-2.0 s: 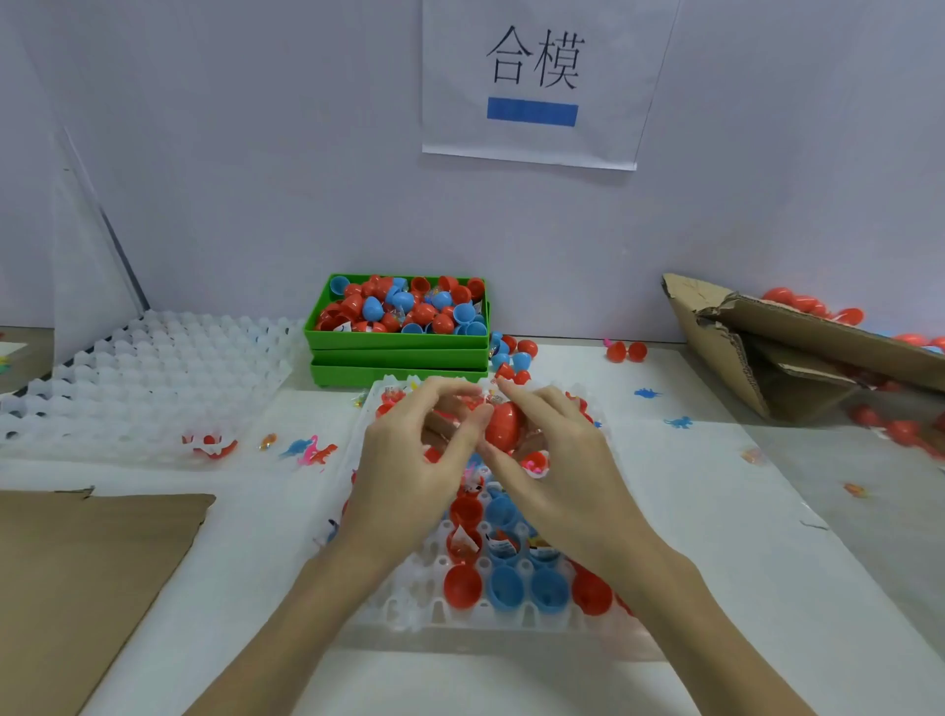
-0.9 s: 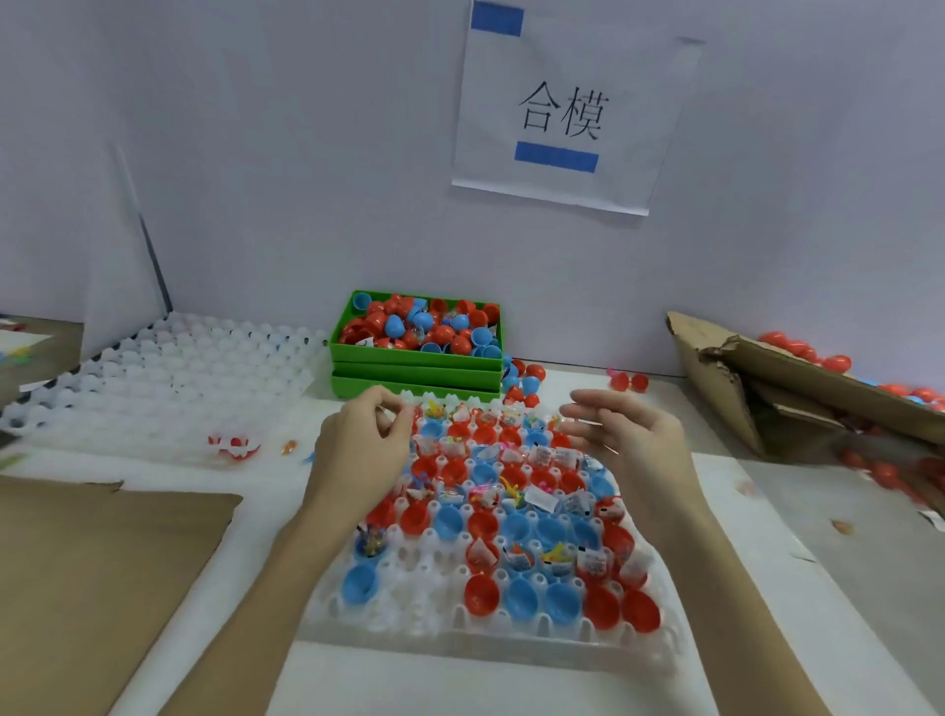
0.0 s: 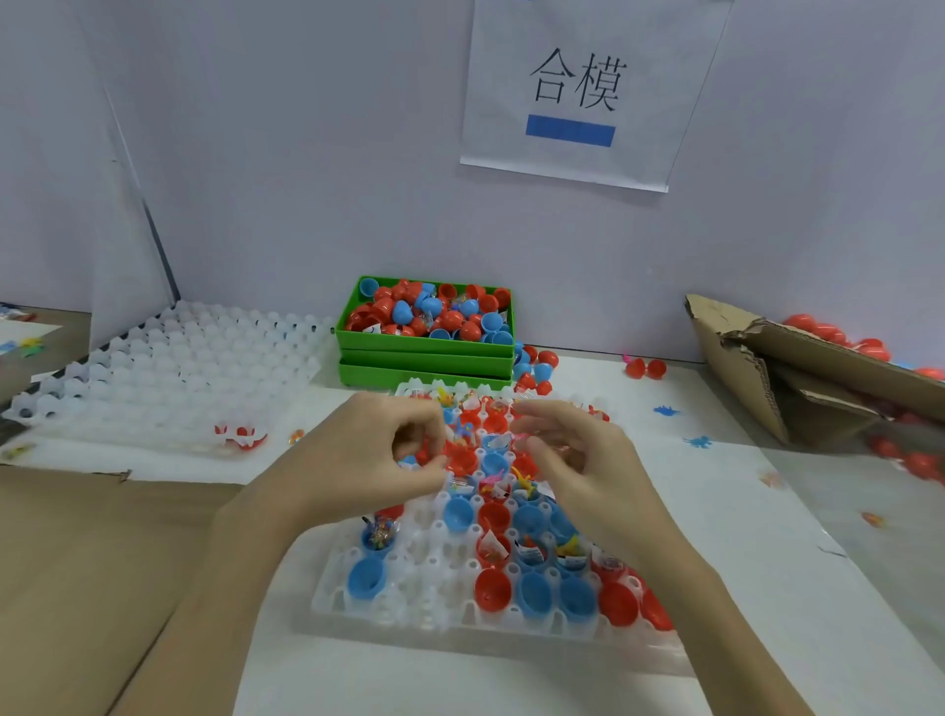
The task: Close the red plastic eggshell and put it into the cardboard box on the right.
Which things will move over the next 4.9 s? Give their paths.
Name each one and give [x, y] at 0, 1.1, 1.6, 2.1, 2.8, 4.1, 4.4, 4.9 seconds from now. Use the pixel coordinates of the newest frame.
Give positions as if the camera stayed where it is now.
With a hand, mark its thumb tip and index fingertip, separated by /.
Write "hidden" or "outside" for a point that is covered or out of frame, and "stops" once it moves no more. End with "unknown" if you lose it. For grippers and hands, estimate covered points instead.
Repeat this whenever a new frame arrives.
red plastic eggshell: [422, 449] [492, 402] [499, 405] [514, 400] [505, 414] [511, 403] [524, 410] [538, 414]
left hand: [442, 465]/[434, 468] [497, 419]/[500, 373] [494, 396]/[500, 369] [504, 417]/[508, 378] [482, 414]/[499, 394] [510, 424]/[506, 370] [515, 432]/[516, 380] [518, 436]/[522, 383]
right hand: [530, 436]/[512, 401] [516, 432]/[502, 384] [507, 436]/[519, 377] [519, 412]/[520, 379] [497, 429]/[505, 391] [529, 420]/[533, 370] [501, 425]/[514, 380] [511, 421]/[519, 386]

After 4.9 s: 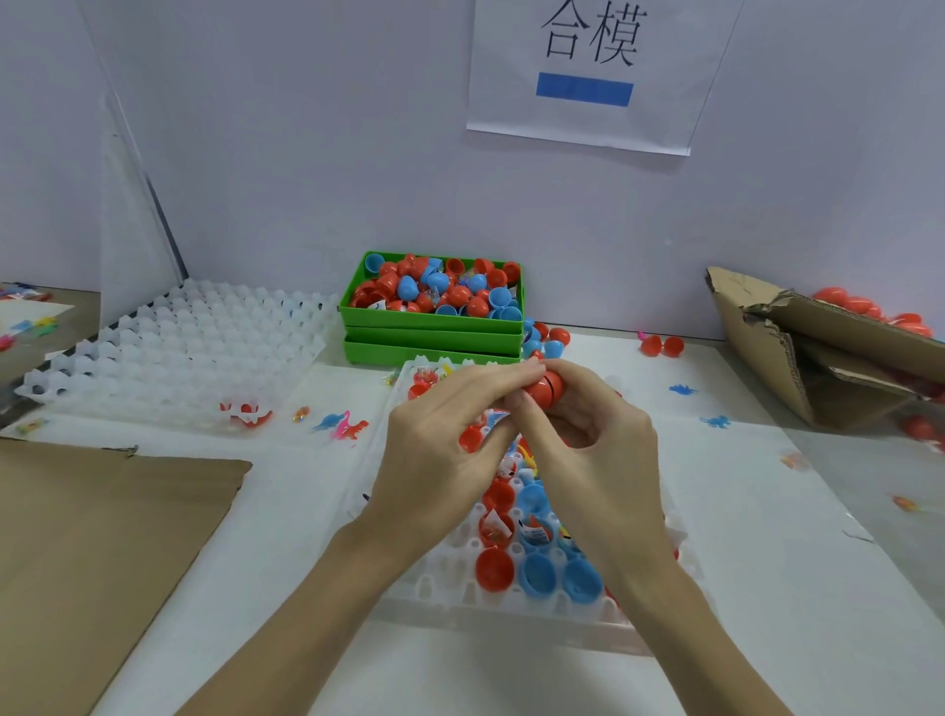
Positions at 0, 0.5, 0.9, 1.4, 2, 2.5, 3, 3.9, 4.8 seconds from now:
red plastic eggshell: [543, 390] [519, 369] [521, 369] [521, 373] [523, 374] [519, 382] [538, 392] [535, 400] [528, 405]
left hand: [522, 412]/[525, 356] [518, 383]/[502, 340] [517, 387]/[507, 339] [518, 398]/[509, 342] [520, 397]/[509, 345] [520, 405]/[509, 350] [526, 416]/[511, 339] [547, 423]/[554, 368] [512, 391]/[523, 390]
right hand: [513, 396]/[524, 359] [544, 380]/[538, 348] [546, 382]/[542, 340] [547, 384]/[539, 334] [547, 381]/[539, 339] [541, 384]/[529, 341] [507, 398]/[512, 370] [547, 399]/[483, 379] [494, 429]/[525, 375]

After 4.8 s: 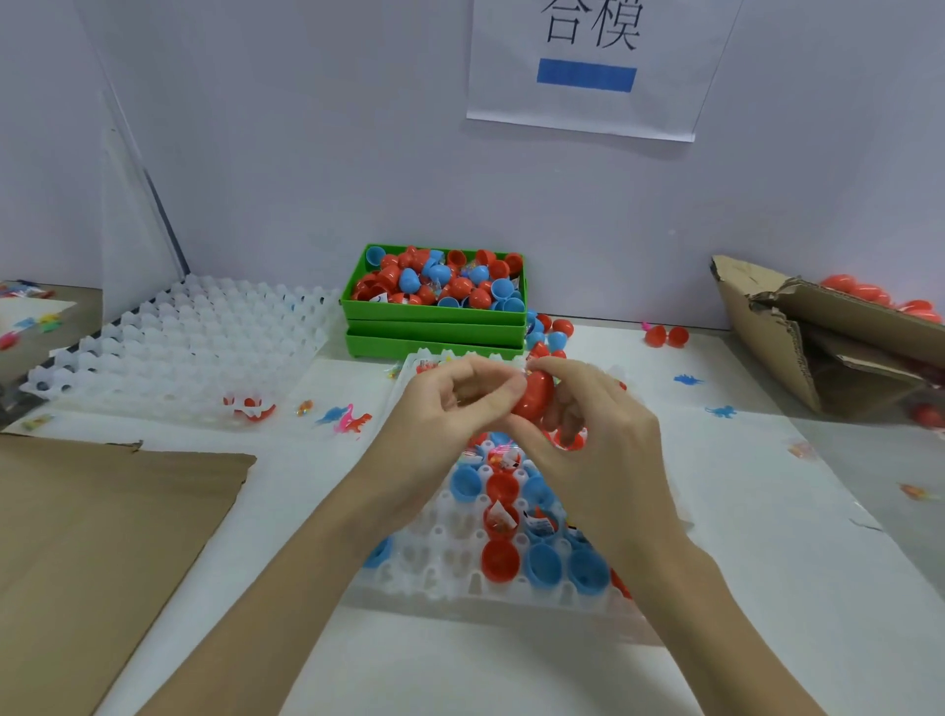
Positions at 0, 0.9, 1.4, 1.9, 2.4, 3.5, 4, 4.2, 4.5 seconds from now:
red plastic eggshell: [532, 396] [516, 387] [525, 387] [673, 313] hidden hidden hidden hidden hidden
blue plastic eggshell: [380, 551] [380, 551] [380, 551] [380, 551] [380, 551] [462, 395] [492, 389] [488, 392] [457, 419]
left hand: [515, 382]/[526, 381] [504, 361]/[554, 384] [513, 358]/[560, 411] [401, 315]/[451, 346] [394, 309]/[449, 353] [431, 340]/[456, 367] [479, 372]/[484, 354] [479, 375]/[489, 359] [447, 343]/[467, 378]
right hand: [497, 420]/[528, 366] [494, 416]/[521, 340] [509, 410]/[519, 367] [659, 313]/[656, 303] [692, 306]/[670, 292] [489, 437]/[477, 424] [509, 430]/[500, 425] [512, 420]/[496, 408] [479, 444]/[463, 428]

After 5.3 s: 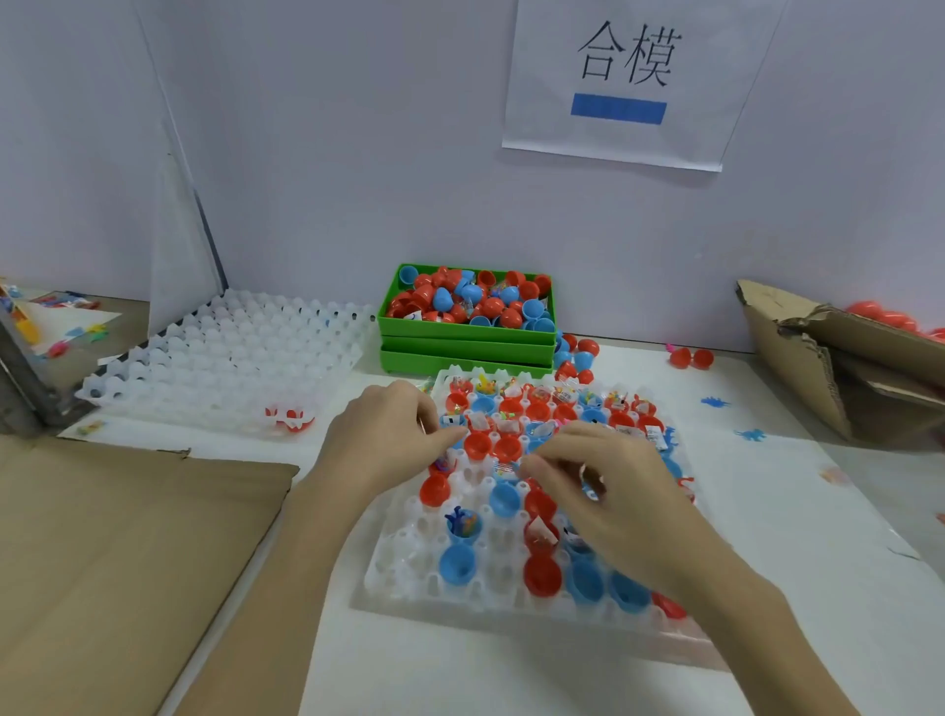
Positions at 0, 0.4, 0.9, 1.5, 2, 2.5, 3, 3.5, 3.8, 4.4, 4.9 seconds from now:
red plastic eggshell: [437, 480] [435, 485] [493, 448] [556, 405] [571, 407] [569, 399] [564, 396] [564, 400] [568, 395] [566, 399] [575, 399]
left hand: [466, 421]/[434, 450] [468, 450]/[434, 447] [504, 406]/[487, 415] [535, 387]/[534, 371] [545, 411]/[559, 400] [540, 393]/[550, 381] [561, 414]/[552, 362] [559, 419]/[554, 367] [575, 418]/[573, 361] [574, 421]/[575, 362] [582, 424]/[582, 361]
right hand: [525, 465]/[517, 475] [537, 459]/[537, 477] [479, 494]/[492, 434] [559, 415]/[556, 401] [565, 419]/[558, 380] [566, 412]/[567, 380] [569, 410]/[568, 375] [582, 412]/[572, 375] [588, 401]/[572, 383] [579, 408]/[536, 385] [597, 399]/[548, 380]

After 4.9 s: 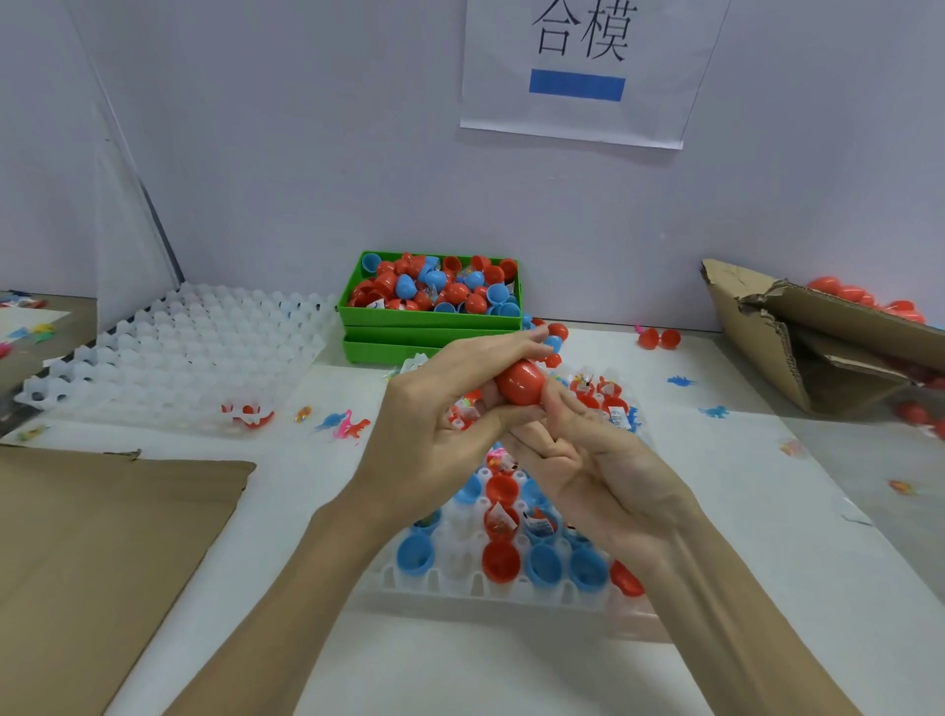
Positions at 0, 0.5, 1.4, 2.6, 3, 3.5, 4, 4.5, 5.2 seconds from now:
red plastic eggshell: [520, 381] [515, 397] [527, 382] [528, 393] [527, 390] [522, 404] [514, 398] [548, 366] hidden
left hand: [533, 406]/[533, 342] [471, 350]/[491, 373] [513, 377]/[533, 362] [541, 401]/[532, 375] [546, 403]/[537, 363] [526, 390]/[506, 395] [499, 371]/[541, 416] [500, 363]/[518, 370] [445, 367]/[471, 376]
right hand: [542, 380]/[495, 362] [485, 424]/[515, 359] [501, 405]/[511, 334] [543, 376]/[490, 387] [543, 377]/[481, 377] [496, 424]/[504, 381] [498, 417]/[508, 369] [532, 380]/[541, 331] [579, 371]/[560, 369]

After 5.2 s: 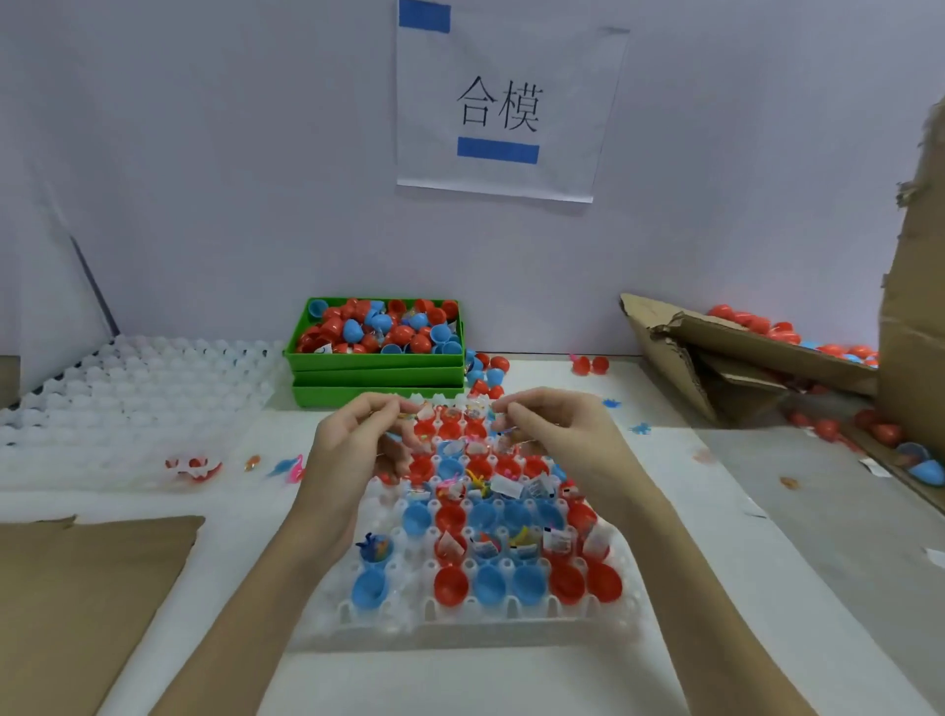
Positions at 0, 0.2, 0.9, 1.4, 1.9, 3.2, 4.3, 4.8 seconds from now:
red plastic eggshell: [450, 567] [450, 567] [441, 492] [462, 442] [468, 422] [464, 411] [455, 405] [452, 409]
left hand: [390, 409]/[414, 416] [381, 407]/[409, 419] [420, 416]/[431, 441] [438, 424]/[447, 416] [444, 428]/[457, 407] [466, 433]/[457, 399] [457, 425]/[435, 364] [439, 412]/[436, 366]
right hand: [510, 405]/[494, 404] [448, 507]/[446, 506] [452, 510]/[447, 505] [473, 448]/[469, 442] [477, 420]/[470, 398] [477, 410]/[476, 385] [468, 411]/[467, 396] [462, 414]/[461, 401]

